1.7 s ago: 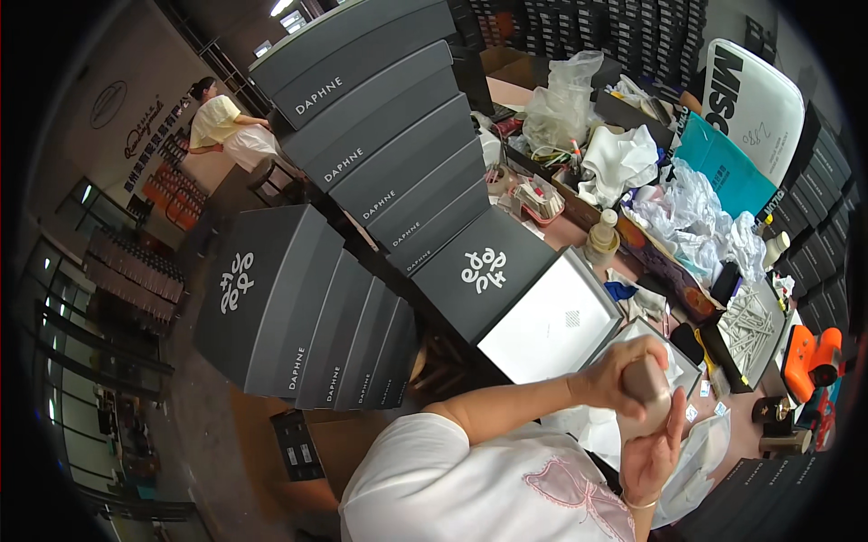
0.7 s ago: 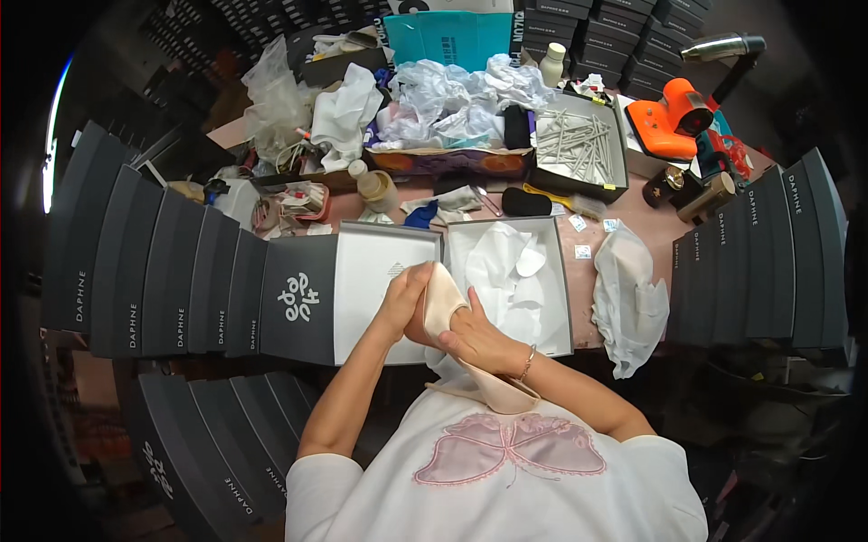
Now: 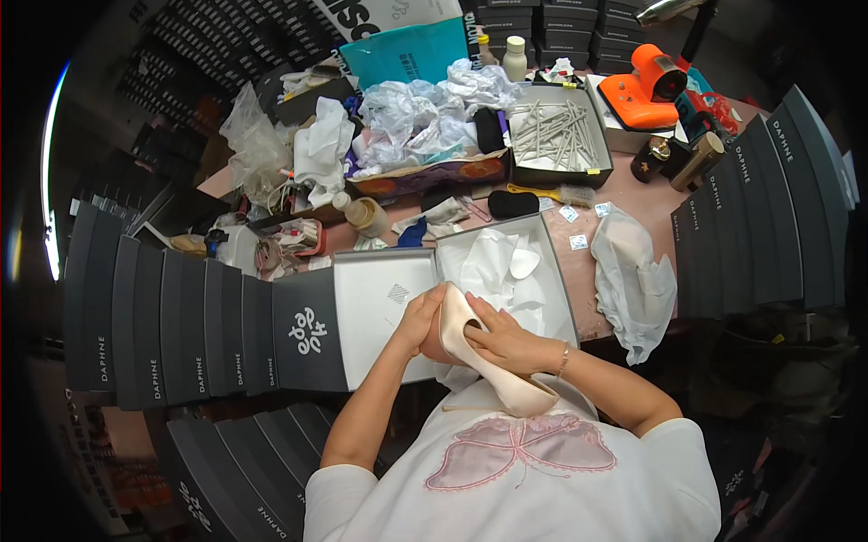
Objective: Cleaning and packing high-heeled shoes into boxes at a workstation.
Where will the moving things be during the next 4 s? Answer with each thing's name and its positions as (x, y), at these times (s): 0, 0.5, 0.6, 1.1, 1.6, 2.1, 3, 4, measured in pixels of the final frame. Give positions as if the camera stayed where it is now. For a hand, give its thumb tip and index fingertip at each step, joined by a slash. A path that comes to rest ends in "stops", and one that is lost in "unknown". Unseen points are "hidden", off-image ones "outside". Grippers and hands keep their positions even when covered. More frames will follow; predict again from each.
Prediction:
champagne satin high-heeled shoe: (477, 352) (478, 349) (476, 334) (453, 333) (472, 326) (474, 331) (484, 344) (491, 328)
white toe-shaping insert: (523, 263) (523, 263) (523, 263) (523, 263) (475, 321) (470, 314) hidden (490, 301)
crumpled tissue paper ball: (526, 298) (526, 298) (526, 298) (526, 298) (526, 298) (526, 298) (526, 298) (490, 313)
left hand: (437, 284)/(453, 292) (423, 292)/(433, 289) (419, 314)/(433, 306) (408, 312)/(466, 316) (441, 309)/(476, 301) (438, 311)/(478, 311) (455, 318)/(486, 317) (465, 310)/(504, 313)
right hand: (475, 348)/(471, 340) (468, 333)/(473, 327) (470, 322)/(477, 315) (535, 265)/(531, 255) (483, 323)/(482, 306) (488, 319)/(483, 308) (464, 313)/(447, 265) (500, 321)/(502, 281)

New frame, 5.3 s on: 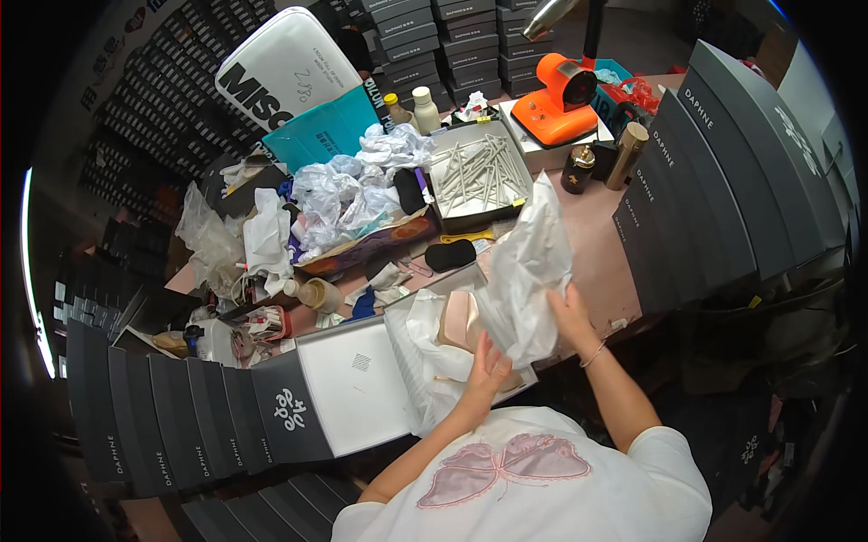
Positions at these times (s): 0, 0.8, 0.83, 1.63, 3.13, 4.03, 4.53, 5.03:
champagne satin high-heeled shoe: (522, 291) (423, 356) (421, 356) (373, 364) (403, 375) (408, 378) (412, 382) (437, 385)
white translucent shoe bag: (526, 278) (426, 358) (429, 356) (386, 356) (347, 383) stops
crumpled tissue paper ball: hidden hidden hidden hidden (415, 357) (417, 357) (475, 341) (489, 313)
left hand: (497, 354)/(486, 334) (400, 353)/(419, 336) (400, 352)/(418, 335) (304, 366)/(326, 337) (366, 364)/(403, 347) (385, 373)/(408, 359) (390, 376)/(417, 363) (410, 376)/(438, 363)
right hand: (550, 293)/(551, 278) (460, 332)/(453, 337) (465, 322)/(458, 326) (471, 387)/(470, 355) (510, 360)/(510, 354) (434, 372)/(429, 360) (452, 358)/(453, 348) (442, 367)/(440, 363)

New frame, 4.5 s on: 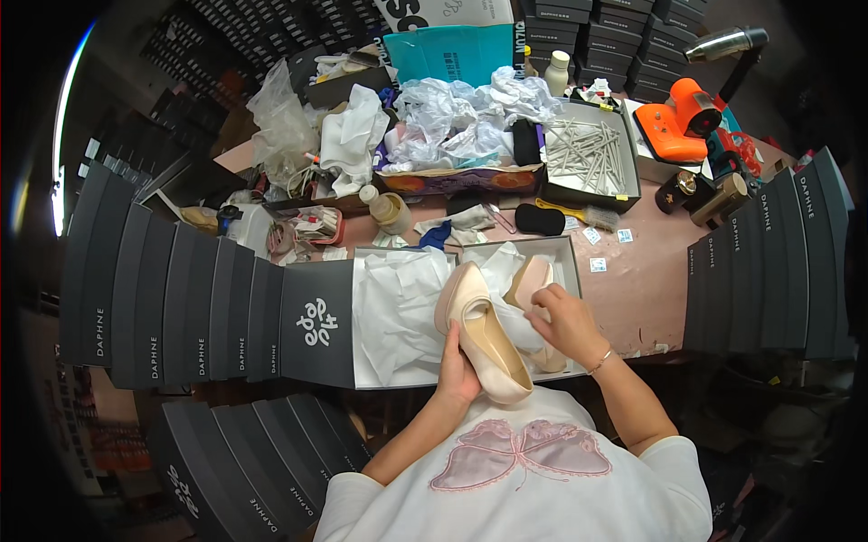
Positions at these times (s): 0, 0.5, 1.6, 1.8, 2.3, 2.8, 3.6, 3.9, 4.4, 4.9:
champagne satin high-heeled shoe: (483, 335) (498, 346) (488, 326) (482, 319) (520, 322) (524, 427) (555, 504) (502, 509) (463, 509) (453, 508)
crumpled tissue paper ball: (538, 313) (561, 290) stops
white toe-shaping insert: (475, 310) hidden (521, 326) (537, 295) stops
left hand: (453, 321)/(480, 317) (471, 327)/(500, 323) (458, 315)/(486, 307) (451, 311)/(466, 298) (468, 353)/(420, 277) (471, 445)/(487, 364) (564, 456)/(553, 456) (513, 464)/(508, 471) (445, 480)/(462, 482) (435, 490)/(451, 485)
right hand: (527, 323)/(532, 313) (508, 328)/(507, 324) (550, 329)/(545, 319) (561, 304)/(562, 279) (520, 320)/(515, 281) (542, 470)/(531, 400) (561, 525)/(558, 500) (505, 509)/(498, 495) (473, 524)/(463, 519) (540, 444)/(553, 435)

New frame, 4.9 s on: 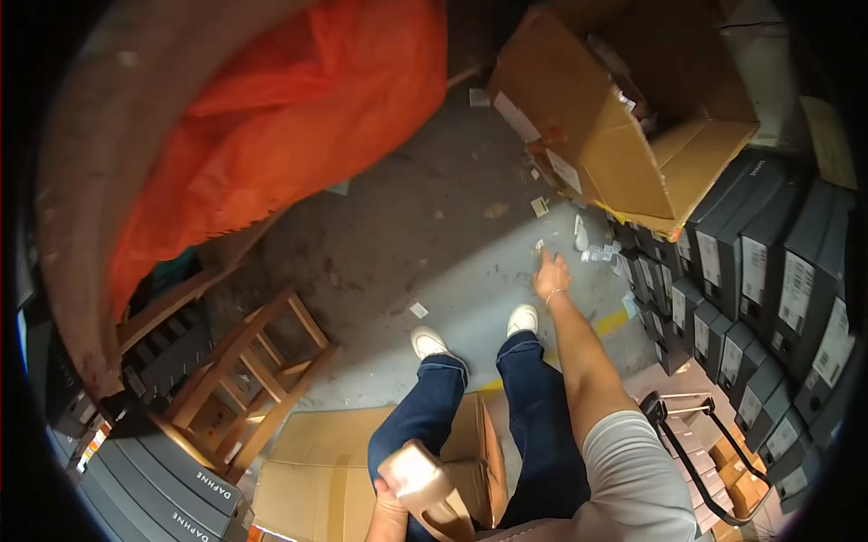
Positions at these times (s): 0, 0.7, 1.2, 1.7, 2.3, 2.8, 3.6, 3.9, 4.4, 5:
champagne satin high-heeled shoe: (427, 493) (453, 487) (488, 539) hidden hidden hidden hidden hidden hidden hidden
small white forefoot pad: (580, 234) (544, 282) hidden hidden hidden hidden hidden hidden hidden hidden
left hand: (371, 483)/(408, 446) (409, 476)/(435, 451) (406, 517)/(463, 472) unknown
right hand: (535, 277)/(549, 251) (549, 288)/(551, 284) (523, 497)/(513, 476) unknown

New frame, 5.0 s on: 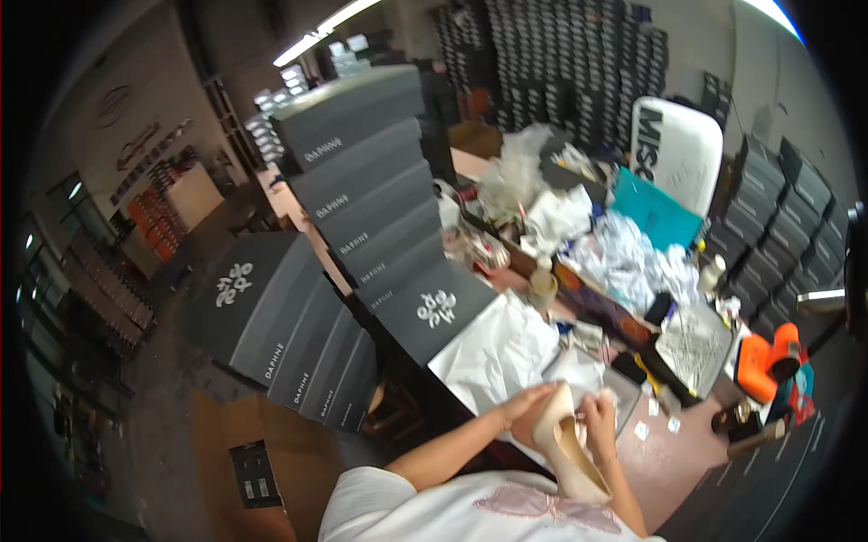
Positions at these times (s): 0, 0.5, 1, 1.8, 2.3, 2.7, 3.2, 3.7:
champagne satin high-heeled shoe: (566, 444) (520, 466) (514, 456) (531, 456) stops
white toe-shaping insert: (591, 410) (591, 410) (584, 410) (582, 404) (581, 400) (570, 402) (533, 436) hidden
left hand: (552, 382)/(566, 389) (539, 401)/(551, 418) (523, 388)/(538, 404) (553, 386)/(562, 406) (554, 387)/(565, 402) (557, 394)/(568, 410) (542, 393)/(552, 411) (553, 395)/(563, 414)
right hand: (585, 398)/(581, 399) (562, 426)/(563, 427) (591, 413)/(599, 410) (543, 453)/(543, 445) (577, 401)/(572, 403) (554, 428)/(555, 416) (604, 428)/(611, 414) (553, 446)/(558, 437)

